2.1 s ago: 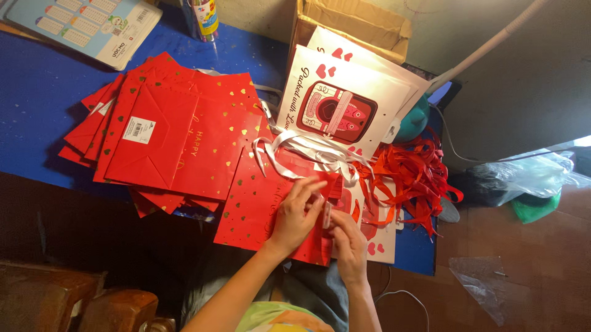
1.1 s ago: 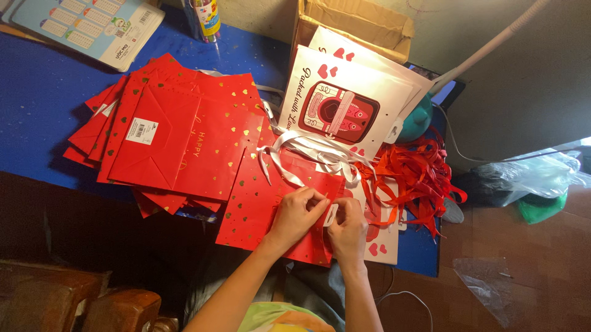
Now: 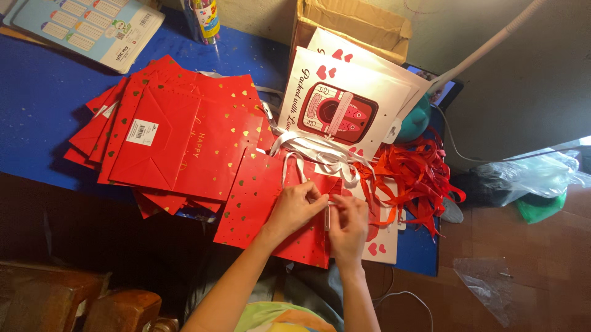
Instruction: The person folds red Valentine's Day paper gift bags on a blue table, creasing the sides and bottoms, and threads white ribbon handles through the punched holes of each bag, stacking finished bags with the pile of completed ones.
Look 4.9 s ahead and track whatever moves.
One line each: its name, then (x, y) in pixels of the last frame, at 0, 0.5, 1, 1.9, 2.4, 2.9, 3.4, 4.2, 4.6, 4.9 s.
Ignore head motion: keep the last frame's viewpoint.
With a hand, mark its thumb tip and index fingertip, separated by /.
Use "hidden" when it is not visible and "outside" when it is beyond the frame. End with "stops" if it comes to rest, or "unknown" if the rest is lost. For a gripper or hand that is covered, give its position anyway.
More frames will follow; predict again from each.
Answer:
white ribbon handle: (302, 175) (327, 201) (335, 203) (328, 203) (331, 206) (334, 208) (333, 210) (343, 210) stops

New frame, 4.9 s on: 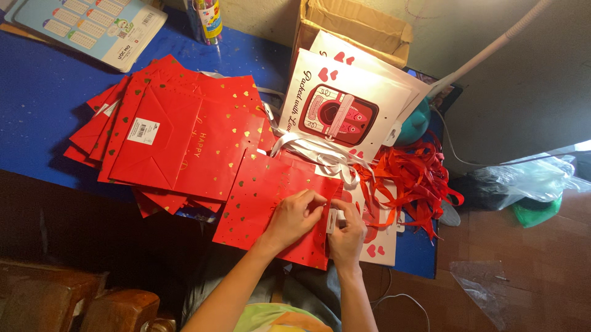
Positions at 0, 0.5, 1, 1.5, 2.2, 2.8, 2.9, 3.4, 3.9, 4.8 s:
red Valentine's gift bag with gold hearts: (276, 209) (273, 209) (273, 210) (274, 212) (281, 209) (275, 210) (278, 207) (247, 169) (193, 139) (193, 139)
white ribbon handle: (341, 215) (340, 216) (338, 217) (374, 214) (355, 148) hidden hidden hidden hidden hidden
white and red printed gift bag: (368, 233) (368, 233) (368, 233) (368, 233) (368, 233) (368, 233) (368, 233) (368, 233) (368, 233) (300, 214)
left hand: (321, 209)/(321, 201) (310, 212)/(321, 200) (329, 207)/(326, 190) (327, 217)/(323, 182) (285, 131)/(270, 112) (291, 251)/(314, 217) (295, 254)/(312, 223) (280, 230)/(298, 208) (277, 211)/(263, 169) (335, 233)/(331, 202)
right hand: (329, 213)/(333, 200) (326, 214)/(331, 199) (331, 218)/(331, 201) (365, 208)/(361, 199) (389, 169)/(394, 151) (360, 210)/(358, 201) (354, 217)/(351, 210) (324, 206)/(324, 182) (287, 183)/(282, 165) (350, 220)/(356, 201)

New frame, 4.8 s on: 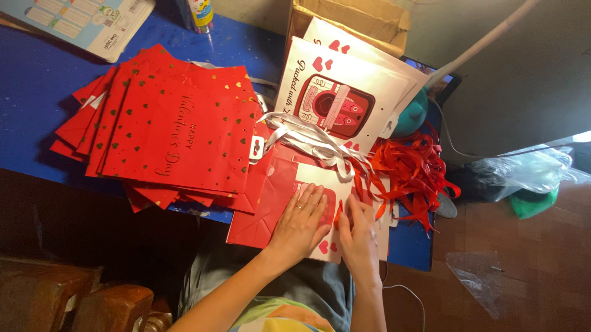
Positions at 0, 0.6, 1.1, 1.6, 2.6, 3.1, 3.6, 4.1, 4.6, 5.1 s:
red ribbon handle: (339, 214) (334, 213) (321, 217) (314, 224) (313, 219) (313, 213) (312, 212) (312, 219) stops
left hand: (329, 227)/(325, 196) (337, 208)/(335, 182) (322, 204)/(327, 182) (321, 204)/(324, 198) (312, 198)/(312, 198) (306, 190)/(307, 189) (317, 194)/(323, 194) (327, 204)/(327, 195) (326, 200)/(322, 194) (328, 200)/(322, 194)
right hand: (344, 214)/(351, 195) (339, 225)/(344, 204) (331, 207)/(332, 188) (330, 207)/(329, 202) (330, 204)/(325, 203) (330, 209)/(327, 204) (343, 197)/(334, 198) (340, 202)/(336, 200) stops

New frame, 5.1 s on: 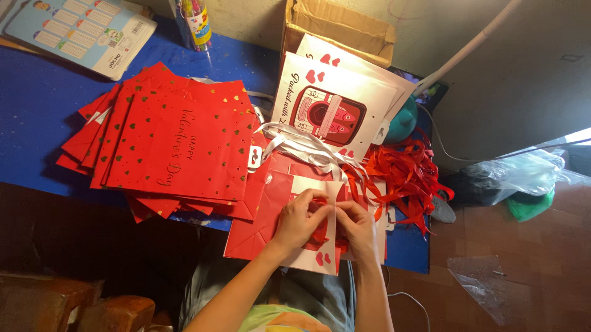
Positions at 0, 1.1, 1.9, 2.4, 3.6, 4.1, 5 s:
red ribbon handle: (314, 224) (313, 226) (310, 223) (312, 213) (272, 202) (272, 203) (279, 213)
left hand: (327, 206)/(321, 201) (330, 210)/(323, 203) (319, 197)/(314, 198) (327, 208)/(321, 203) (334, 254)/(326, 239) (340, 253)/(318, 240) (332, 240)/(318, 239)
right hand: (337, 209)/(334, 207) (335, 211)/(332, 210) (335, 211)/(330, 211) (337, 210)/(334, 210) (356, 217)/(348, 206) (337, 247)/(336, 237) (347, 241)/(349, 235)

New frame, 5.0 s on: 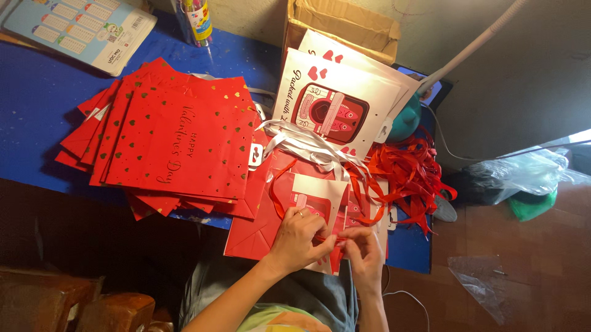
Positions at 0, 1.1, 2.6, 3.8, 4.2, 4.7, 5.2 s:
red ribbon handle: (281, 211) (309, 224) (333, 239) (342, 265) (330, 288) (320, 284) (319, 282)
left hand: (333, 239)/(320, 238) (331, 237)/(320, 236) (330, 236)/(319, 236) (330, 237)/(318, 236) (331, 238)/(318, 236) (322, 245)/(323, 240) (318, 246)/(316, 240)
right hand: (348, 240)/(350, 234) (333, 243)/(334, 236) (332, 243)/(333, 234) (341, 234)/(341, 230) (334, 239)/(333, 238) (336, 242)/(336, 238) (333, 243)/(331, 237)

